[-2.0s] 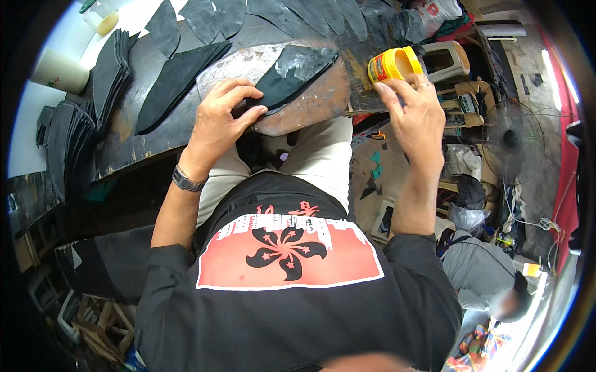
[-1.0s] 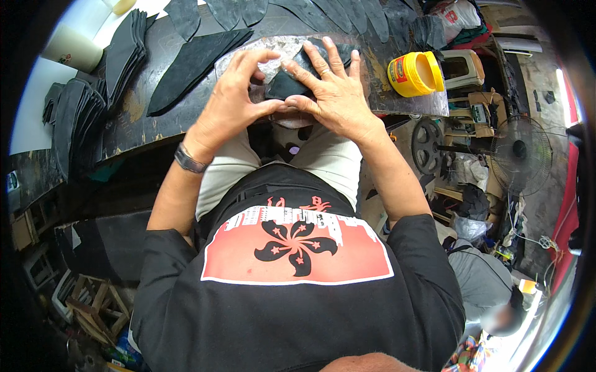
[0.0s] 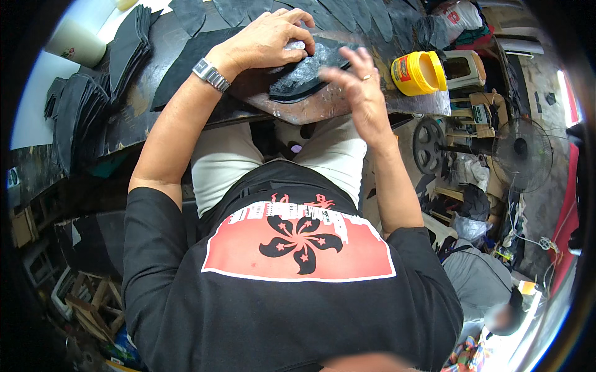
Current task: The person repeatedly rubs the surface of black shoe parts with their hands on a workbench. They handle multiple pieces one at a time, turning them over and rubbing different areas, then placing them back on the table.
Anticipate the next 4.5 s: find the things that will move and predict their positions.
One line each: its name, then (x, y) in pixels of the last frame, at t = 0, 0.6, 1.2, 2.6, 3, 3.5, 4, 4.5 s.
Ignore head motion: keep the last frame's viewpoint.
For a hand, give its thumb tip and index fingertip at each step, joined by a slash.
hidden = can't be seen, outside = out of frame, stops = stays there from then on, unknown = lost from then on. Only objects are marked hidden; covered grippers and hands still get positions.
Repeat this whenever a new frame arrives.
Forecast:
black leather shoe piece: (312, 67) (312, 67) (312, 67) (313, 67) (315, 67) (314, 67) (328, 65) (326, 1)
left hand: (298, 50)/(304, 47) (309, 50)/(311, 34) (304, 53)/(313, 32) (305, 51)/(318, 33) (305, 54)/(317, 37) (301, 51)/(315, 37) (308, 54)/(332, 30) outside
right hand: (335, 90)/(319, 73) (319, 90)/(341, 61) (282, 128)/(287, 81) (356, 70)/(343, 55) (366, 60)/(374, 45) (364, 64)/(385, 51) (353, 75)/(392, 52) (355, 80)/(397, 61)

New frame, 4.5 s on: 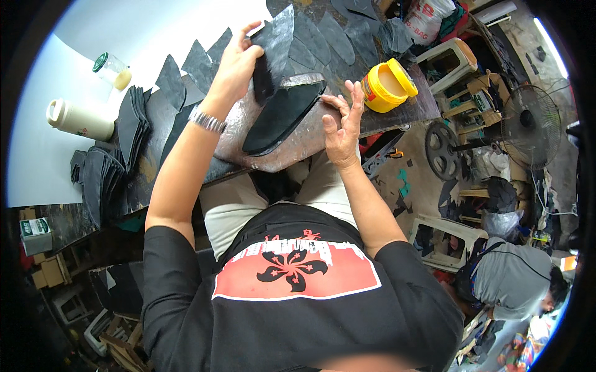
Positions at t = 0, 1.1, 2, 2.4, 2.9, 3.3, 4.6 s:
black leather shoe piece: (273, 51) (339, 46) (336, 44) (336, 44) (336, 44) (336, 44) hidden
left hand: (260, 51)/(260, 25) (328, 31)/(328, 20) (272, 149)/(267, 120) (276, 147)/(270, 125) (272, 147)/(270, 124) (272, 148)/(269, 125) (268, 149)/(266, 132)
right hand: (320, 116)/(355, 83) (331, 125)/(358, 92) (387, 88)/(401, 89) (371, 110)/(383, 107) (301, 113)/(323, 80) (312, 104)/(322, 77) (295, 116)/(311, 82)

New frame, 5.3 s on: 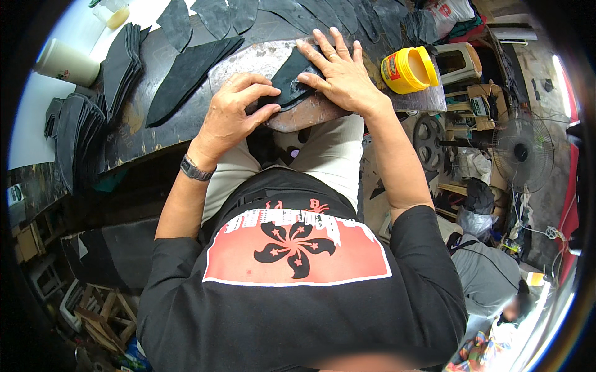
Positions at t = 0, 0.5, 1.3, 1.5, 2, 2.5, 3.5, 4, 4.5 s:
left hand: (275, 108)/(274, 93) (275, 109)/(274, 92) (275, 108)/(274, 92) (275, 106)/(274, 91) (272, 51)/(291, 48) (280, 49)/(296, 51) (280, 43)/(297, 47) (286, 44)/(300, 52) (280, 42)/(297, 51)

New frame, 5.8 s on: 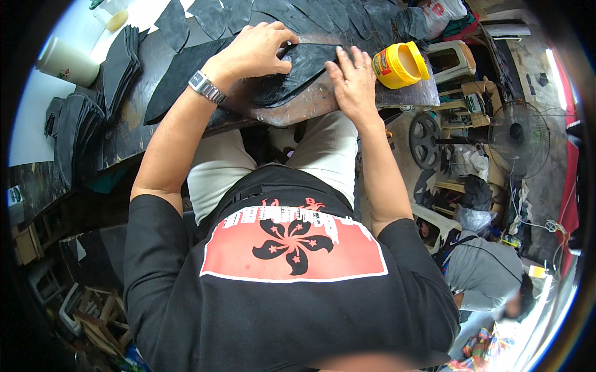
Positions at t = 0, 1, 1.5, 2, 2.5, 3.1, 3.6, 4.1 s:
black leather shoe piece: (292, 73) (297, 65) outside (327, 8) (333, 7) stops
left hand: (280, 61)/(294, 36) (281, 45)/(289, 40) outside (308, 1)/outside (297, 35)/(297, 22) (285, 99)/(286, 77) (274, 109)/(273, 83) (281, 101)/(278, 86)
right hand: (325, 65)/(344, 46) (333, 77)/(351, 42) (326, 77)/(345, 43) (323, 79)/(343, 45) (326, 72)/(343, 43) (391, 70)/(401, 64) (404, 71)/(414, 78) (369, 58)/(352, 52)

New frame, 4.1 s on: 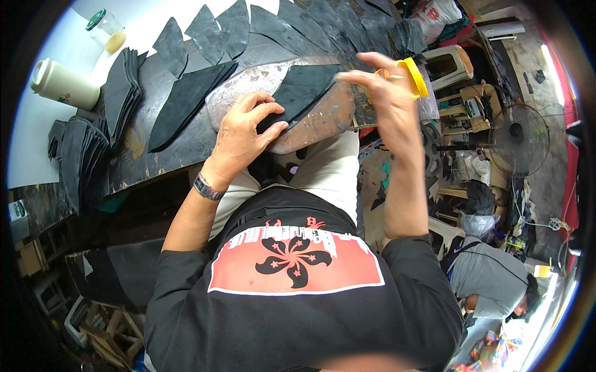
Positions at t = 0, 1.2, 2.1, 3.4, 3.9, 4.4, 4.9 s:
left hand: (283, 126)/(279, 111) (276, 127)/(270, 116) (271, 129)/(271, 118) stops
right hand: (368, 84)/(351, 76) (311, 111)/(308, 78) (305, 99)/(322, 69) (281, 123)/(296, 77) (278, 111)/(280, 70) (287, 130)/(299, 85) (347, 66)/(353, 44)

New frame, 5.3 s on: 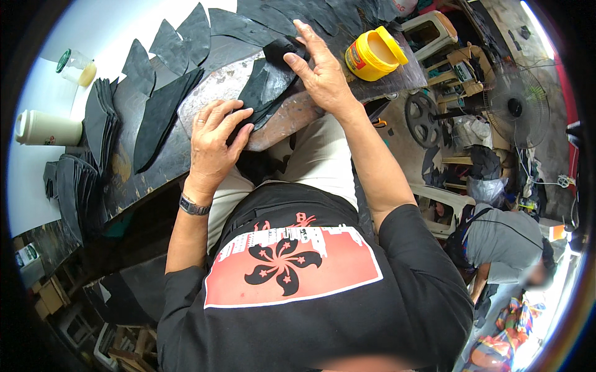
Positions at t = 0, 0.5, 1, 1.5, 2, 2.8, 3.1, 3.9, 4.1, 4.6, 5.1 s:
left hand: (247, 128)/(248, 111) (248, 126)/(243, 120) (248, 126)/(241, 124) (250, 127)/(241, 127) (249, 127)/(246, 119) (248, 127)/(243, 120) (247, 126)/(240, 115) (251, 126)/(245, 118) (248, 128)/(244, 119) (242, 127)/(238, 112) (212, 99)/(229, 87)
right hand: (285, 58)/(298, 24) (300, 64)/(286, 26) (293, 47)/(262, 20) (290, 45)/(286, 16) (252, 97)/(248, 74) (257, 124)/(252, 94) (355, 68)/(359, 61) (287, 106)/(277, 96) (253, 120)/(255, 84) (253, 126)/(249, 81) (246, 155)/(235, 114)

